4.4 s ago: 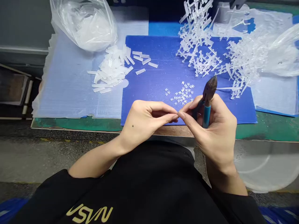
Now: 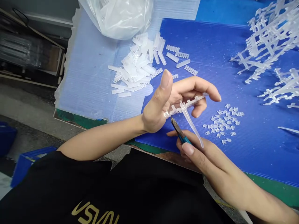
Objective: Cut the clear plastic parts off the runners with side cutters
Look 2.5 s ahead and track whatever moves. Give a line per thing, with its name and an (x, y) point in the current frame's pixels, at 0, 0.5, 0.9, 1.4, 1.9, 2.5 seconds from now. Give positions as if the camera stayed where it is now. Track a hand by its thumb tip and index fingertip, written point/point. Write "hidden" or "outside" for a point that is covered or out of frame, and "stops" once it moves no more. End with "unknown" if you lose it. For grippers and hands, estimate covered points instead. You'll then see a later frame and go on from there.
clear plastic runner with parts: (184, 108) (183, 113) (182, 115) (184, 107) (185, 106) (184, 113)
left hand: (168, 57)/(218, 103) (176, 56)/(222, 112) (181, 77)/(220, 117) (183, 63)/(216, 101) (184, 68)/(215, 103) (192, 74)/(215, 119)
right hand: (182, 149)/(169, 132) (177, 147)/(164, 137) (175, 148)/(169, 151) (181, 134)/(178, 146) (183, 136)/(169, 123) (180, 137)/(165, 134)

